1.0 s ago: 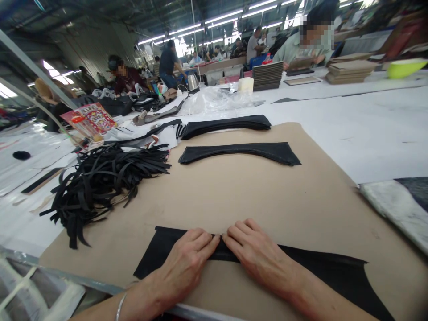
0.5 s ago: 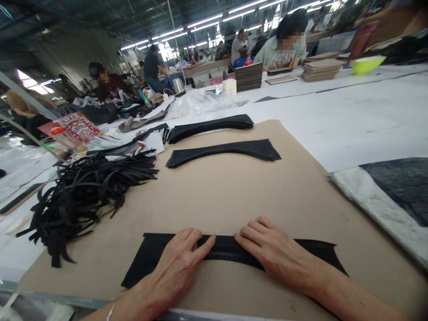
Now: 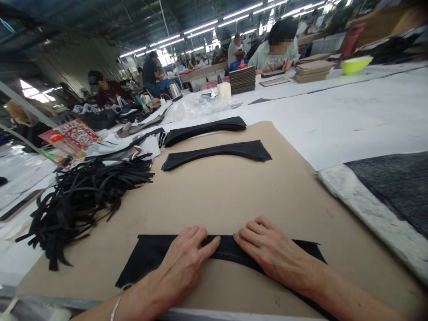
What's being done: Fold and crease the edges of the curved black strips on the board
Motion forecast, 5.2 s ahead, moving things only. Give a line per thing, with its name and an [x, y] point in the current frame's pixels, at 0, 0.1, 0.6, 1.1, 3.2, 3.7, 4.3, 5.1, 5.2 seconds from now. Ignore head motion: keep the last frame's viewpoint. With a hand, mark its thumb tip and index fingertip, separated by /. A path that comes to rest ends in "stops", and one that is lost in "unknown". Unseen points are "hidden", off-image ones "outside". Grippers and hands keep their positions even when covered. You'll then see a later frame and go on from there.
curved black strip: [226, 248] [228, 249] [253, 252] [270, 252] [171, 254] [167, 250] [195, 142] [204, 142] [211, 139]
left hand: [201, 248]/[221, 240] [207, 246]/[225, 241] [223, 253]/[243, 239] [230, 246]/[251, 239] [164, 256]/[173, 237] [143, 254]/[147, 242] [160, 160]/[164, 153] [196, 159]/[197, 151] [197, 161]/[197, 152]
right hand: [243, 246]/[237, 246] [243, 245]/[238, 246] [257, 245]/[253, 245] [283, 246]/[271, 245] unknown

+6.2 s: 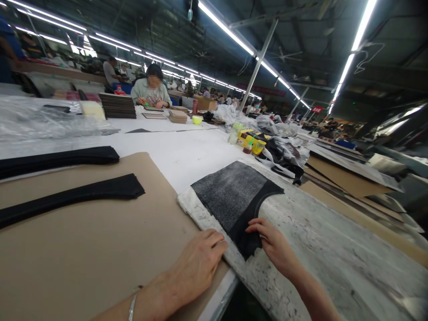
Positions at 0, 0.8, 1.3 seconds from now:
curved black strip: [253, 212] [292, 209] [336, 205]
left hand: [218, 253]/[228, 255] [242, 248]/[242, 238] [233, 229]/[235, 233]

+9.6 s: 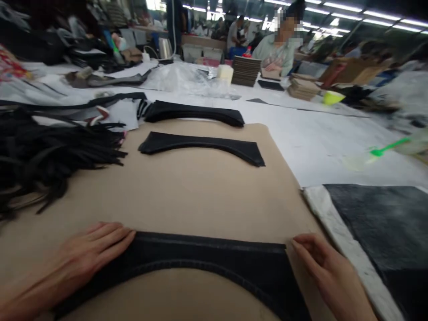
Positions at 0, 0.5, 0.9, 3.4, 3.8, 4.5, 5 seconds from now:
curved black strip: [194, 251] [173, 251] [183, 253] [168, 253] stops
left hand: [108, 244]/[132, 241] [128, 248]/[149, 240] [165, 260]/[179, 247] [91, 235]/[103, 229] [90, 237]/[94, 237] [92, 234]/[100, 236] [92, 243]/[100, 242]
right hand: [293, 241]/[291, 241] [218, 267]/[188, 246] [199, 244]/[188, 235] unknown

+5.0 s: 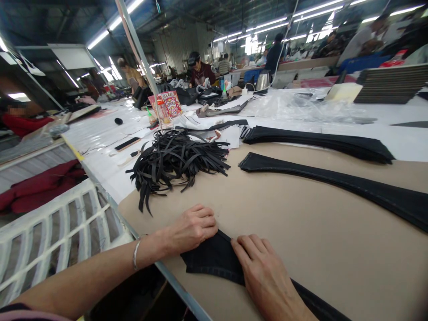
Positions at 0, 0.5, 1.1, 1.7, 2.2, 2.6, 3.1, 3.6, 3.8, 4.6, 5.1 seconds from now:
curved black strip: [278, 284] [279, 283] [286, 292] [291, 296] [291, 296] [299, 302] [317, 316] outside outside outside outside
left hand: [214, 231]/[216, 233] [204, 224]/[217, 224] [216, 244]/[236, 242] [225, 251]/[241, 249] [231, 255]/[251, 257] [243, 266]/[267, 267] [252, 275]/[283, 279] [265, 284]/[288, 287] [273, 292]/[308, 298] [244, 266]/[265, 268] outside
right hand: [248, 256]/[232, 245] [245, 258]/[231, 252] [270, 267]/[260, 267] [291, 287]/[270, 275] [316, 308]/[292, 297] [319, 313]/[302, 303] outside/[330, 318] outside outside outside outside

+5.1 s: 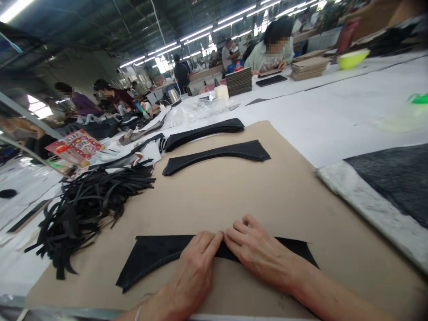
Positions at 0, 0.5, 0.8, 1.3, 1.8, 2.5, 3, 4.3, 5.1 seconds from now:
curved black strip: [221, 247] [231, 248] [233, 247] [235, 248] [231, 248] [223, 251] [225, 250] [201, 246] [202, 247]
left hand: [206, 253]/[227, 236] [209, 252]/[231, 237] [211, 252]/[233, 240] [216, 248]/[238, 238] [213, 241]/[234, 238] [242, 246]/[258, 235] [246, 246]/[264, 238] [247, 257]/[257, 241] [272, 255]/[287, 245]
right hand: [233, 244]/[229, 244] [267, 240]/[258, 243] [269, 244]/[259, 242] [269, 246]/[258, 242] [269, 247]/[259, 241] [273, 241]/[261, 236] [300, 246]/[285, 243] [288, 256]/[257, 238] [315, 239]/[308, 238]

